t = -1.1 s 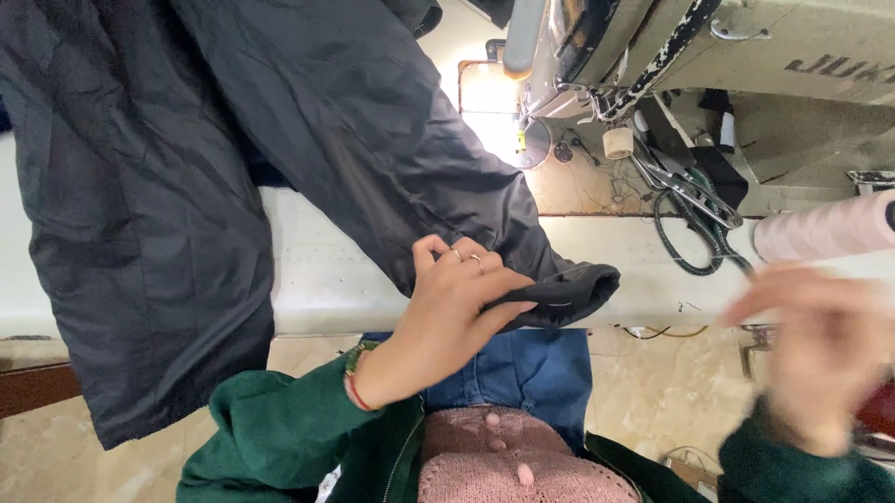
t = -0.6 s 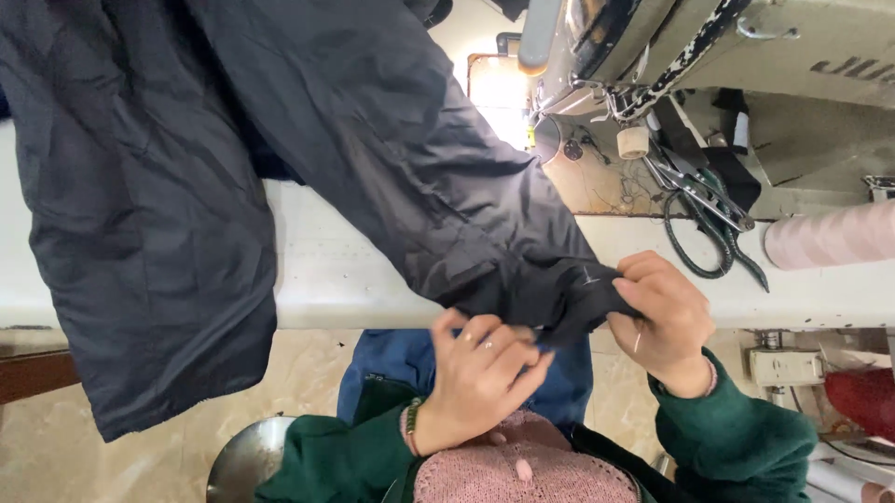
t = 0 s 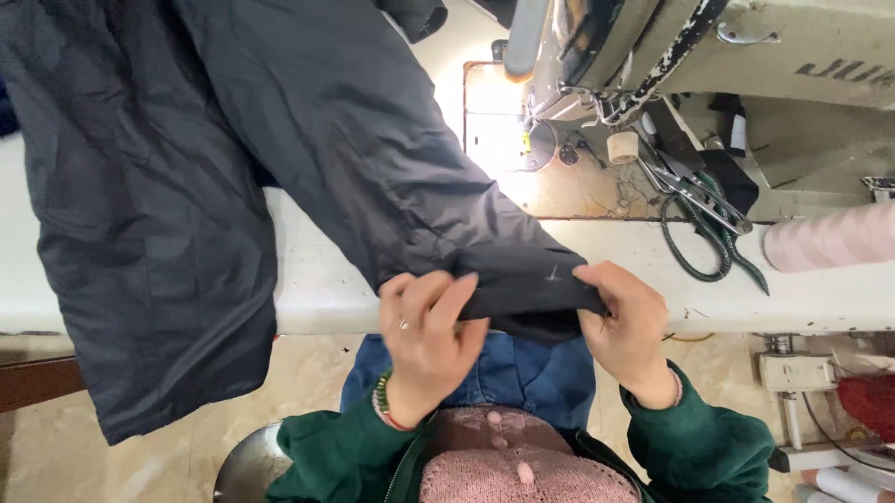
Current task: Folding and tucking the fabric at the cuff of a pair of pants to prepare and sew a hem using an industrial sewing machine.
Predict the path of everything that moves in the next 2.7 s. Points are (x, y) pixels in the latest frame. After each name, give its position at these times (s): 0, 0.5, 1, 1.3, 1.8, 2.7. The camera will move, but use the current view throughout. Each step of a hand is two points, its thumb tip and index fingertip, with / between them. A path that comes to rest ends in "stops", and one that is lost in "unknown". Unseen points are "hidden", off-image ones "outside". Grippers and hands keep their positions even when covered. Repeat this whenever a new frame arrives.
small sewing pin: hidden hidden (573, 221) (545, 221) (542, 222) hidden
left hand: (477, 299)/(481, 293) (483, 265)/(518, 267) (529, 264)/(532, 255) (527, 240)/(523, 252) (531, 239)/(536, 244) (544, 252)/(549, 235)
right hand: (581, 275)/(576, 270) (588, 275)/(583, 263) (596, 222)/(586, 228) (558, 227)/(551, 234) (551, 235)/(548, 237) (550, 273)/(553, 276)

